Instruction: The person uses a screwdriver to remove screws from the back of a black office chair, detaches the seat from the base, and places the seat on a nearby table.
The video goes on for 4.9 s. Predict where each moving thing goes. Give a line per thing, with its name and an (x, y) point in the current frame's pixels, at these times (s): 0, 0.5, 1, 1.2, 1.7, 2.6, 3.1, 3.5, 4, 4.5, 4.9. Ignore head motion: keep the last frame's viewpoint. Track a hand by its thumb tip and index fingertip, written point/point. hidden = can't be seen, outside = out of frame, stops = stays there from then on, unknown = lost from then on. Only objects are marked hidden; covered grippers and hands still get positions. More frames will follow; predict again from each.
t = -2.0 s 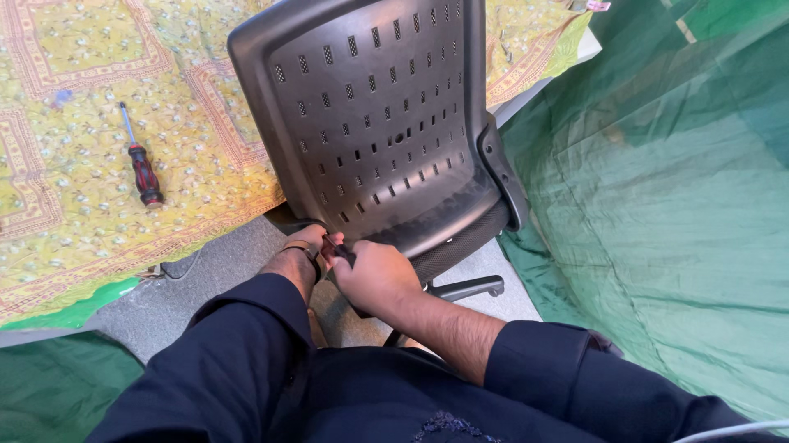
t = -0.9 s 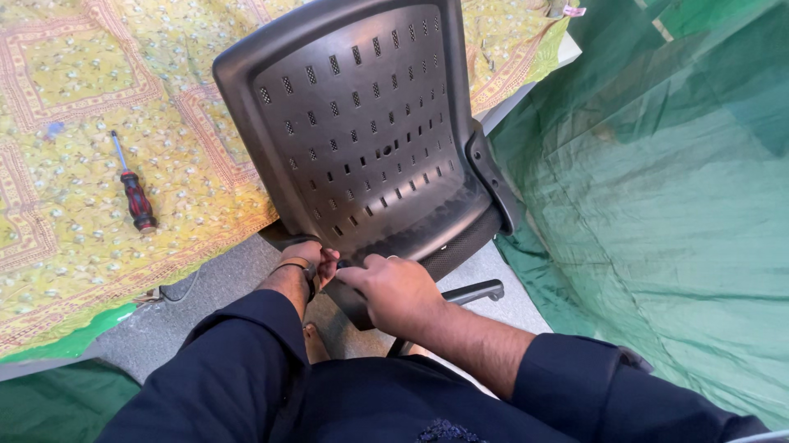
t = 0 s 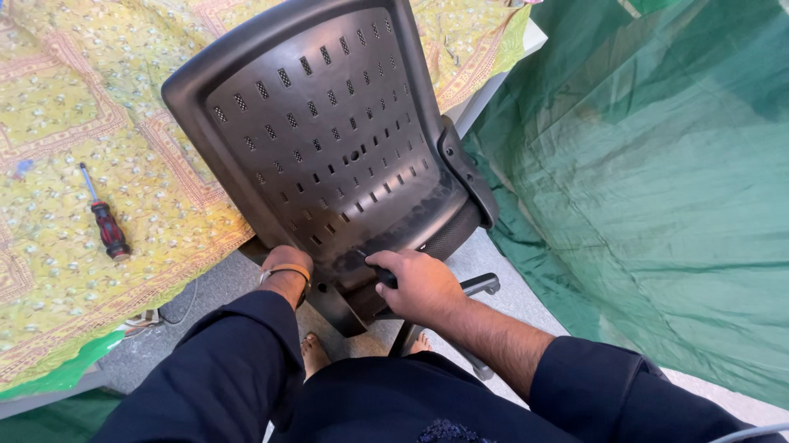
black-handled screwdriver: (383, 273) (376, 273) (373, 271) (375, 273) (378, 271) (375, 269) (374, 269) (365, 269) (346, 275) (353, 275) (351, 258)
metal screw: hidden hidden hidden hidden hidden hidden hidden hidden (309, 260) (304, 260) (287, 252)
left hand: (299, 270)/(293, 273) (294, 260)/(296, 261) (296, 256)/(280, 259) (287, 260)/(289, 252) (295, 255)/(282, 248) (293, 260)/(296, 256) (292, 260)/(297, 255) (293, 263)/(287, 275) (303, 273)/(294, 266) (301, 261)/(297, 262) (288, 252)/(285, 255)
right hand: (380, 290)/(372, 260) (371, 288)/(364, 259) (368, 286)/(363, 259) (369, 289)/(364, 259) (372, 287)/(367, 257) (369, 285)/(365, 255) (365, 284)/(365, 255) (348, 280)/(359, 255) (334, 290)/(339, 263) (339, 288)/(345, 262) (349, 267)/(347, 247)

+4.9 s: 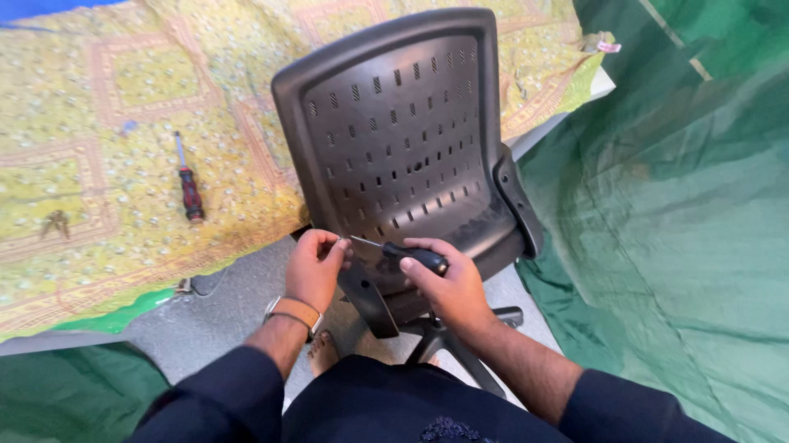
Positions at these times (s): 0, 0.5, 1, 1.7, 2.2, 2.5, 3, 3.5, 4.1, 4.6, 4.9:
black-handled screwdriver: (409, 255) (498, 258) hidden outside hidden outside hidden hidden outside outside outside
metal screw: (344, 241) (346, 230) hidden outside hidden hidden hidden outside outside outside outside
left hand: (345, 241)/(342, 243) (339, 243)/(341, 229) (552, 344)/(597, 299) outside outside unknown
right hand: (407, 263)/(405, 245) (427, 259)/(443, 254) unknown

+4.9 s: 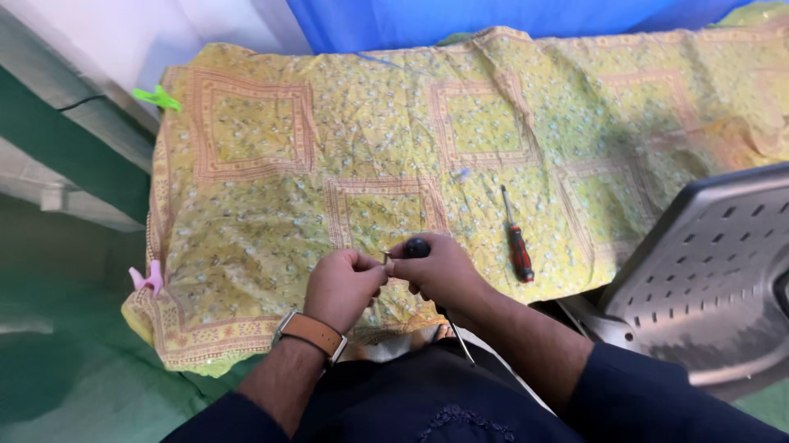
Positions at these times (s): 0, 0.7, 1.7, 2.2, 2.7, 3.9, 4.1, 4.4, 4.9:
black-handled screwdriver: (422, 258) (450, 274) (622, 442) outside (545, 352) (595, 238) stops
metal screw: (386, 256) hidden (359, 285) stops
black office chair seat with wheeled base: (604, 326) (604, 326) (604, 326) (604, 326) (604, 326) (604, 326) (604, 326) (619, 417) (621, 422)
left hand: (387, 269)/(377, 279) (360, 263)/(348, 267) (509, 296)/(524, 310) (670, 413)/(655, 407) (552, 319)/(542, 309) (528, 235)/(517, 208) (655, 238)/(647, 215) (765, 259)/(765, 204) (757, 251)/(751, 212)
right hand: (389, 267)/(394, 258) (428, 259)/(444, 237) (520, 392)/(532, 384) outside outside (721, 413)/(709, 402) (742, 439)/(739, 434) outside (731, 433)/(710, 437)

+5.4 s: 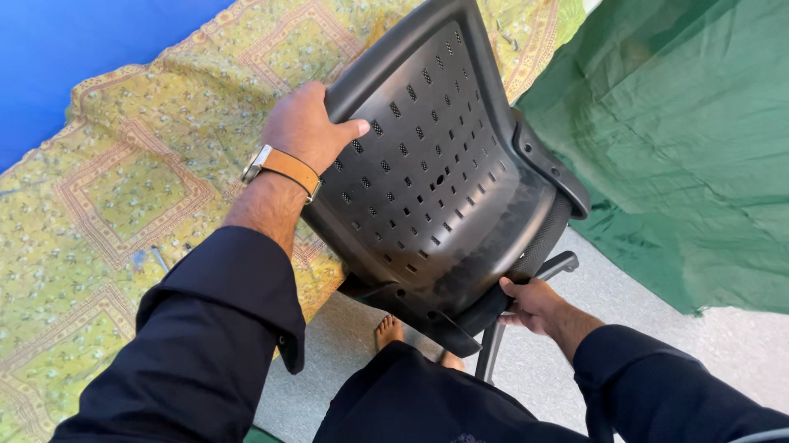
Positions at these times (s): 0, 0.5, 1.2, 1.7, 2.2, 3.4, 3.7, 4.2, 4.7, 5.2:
black perforated chair backrest: (425, 170) (414, 155) (412, 178) (414, 188) (440, 191) (471, 227) (490, 231) (554, 278) (548, 366) (524, 359)
black office chair seat with wheeled base: (481, 308) (468, 294) (481, 308) (487, 311) (471, 305) (404, 199) (408, 202) (418, 227) stops
left hand: (365, 127)/(328, 106) (353, 102)/(314, 83) (358, 135)/(318, 117) (369, 152)/(329, 136) (400, 170)/(356, 145) (447, 241)/(424, 220) (464, 268)/(442, 248) (522, 315)/(517, 291) (531, 412)/(514, 389) outside
right hand: (502, 278)/(499, 282) (487, 267)/(484, 269) (497, 274)/(504, 264) (498, 280)/(502, 265) (488, 283)/(474, 280) (480, 314)/(476, 313) (512, 291)/(526, 290) (628, 208)/(647, 120) (614, 350)/(622, 324) outside

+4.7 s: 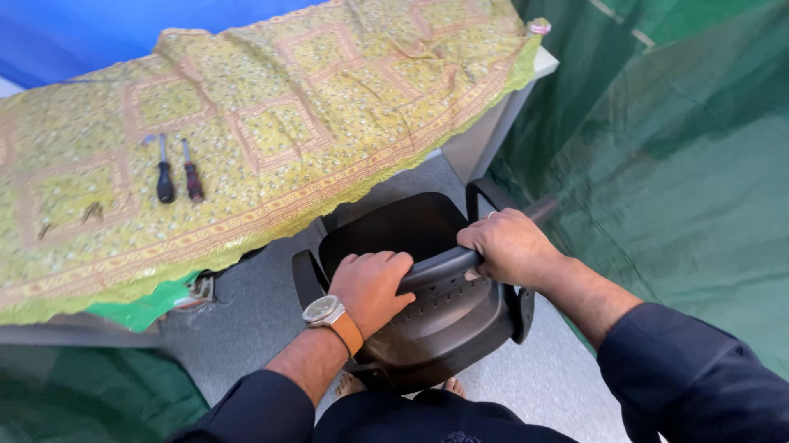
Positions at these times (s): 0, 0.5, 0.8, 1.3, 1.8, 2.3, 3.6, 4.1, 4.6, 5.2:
black perforated chair backrest: (438, 295) (419, 270) (402, 224) (412, 191) (411, 250) (381, 198) (354, 143) (354, 110) (340, 92) (344, 230)
left hand: (409, 298)/(402, 274) (330, 334)/(276, 290) (295, 317)/(252, 303) (264, 345)/(302, 339) (289, 374)/(312, 377) (267, 353)/(281, 343) (249, 228)/(247, 246) (135, 140)/(186, 176) (123, 103)/(96, 108) (108, 180)/(125, 195)
right hand: (472, 277)/(478, 256) (474, 254)/(491, 218) (501, 143)/(506, 73) outside (511, 208)/(510, 213) (502, 116)/(500, 111) (483, 160)/(470, 170) (518, 65)/(480, 106) (515, 4)/outside (495, 134)/(470, 106)

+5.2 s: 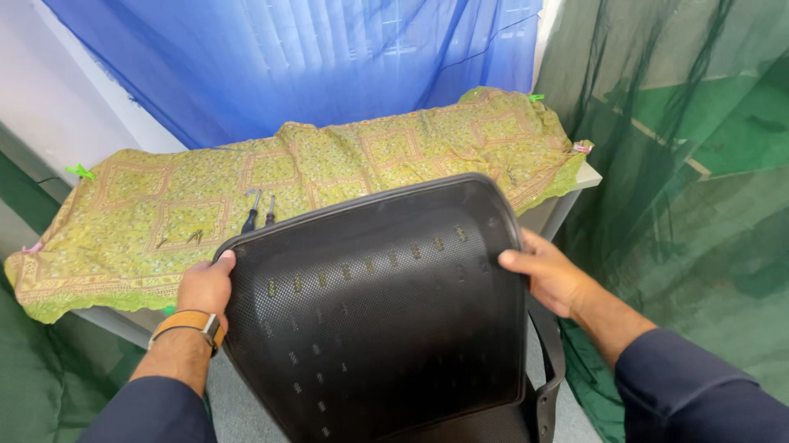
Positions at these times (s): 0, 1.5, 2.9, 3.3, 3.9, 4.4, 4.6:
black perforated chair backrest: (376, 314) (381, 247) (398, 212) (393, 235) (362, 322) (277, 304) (233, 279)
left hand: (230, 248)/(234, 260) (299, 311)/(315, 314) (370, 284)/(361, 272) (357, 295)/(342, 272) (242, 361)/(267, 353) (118, 337)/(146, 334) (97, 318)/(108, 316)
right hand: (504, 257)/(490, 234) (515, 263)/(495, 261) (479, 278)/(446, 302) (460, 292)/(441, 307) (491, 260)/(474, 279) (398, 271)/(392, 280) (347, 251)/(347, 258)

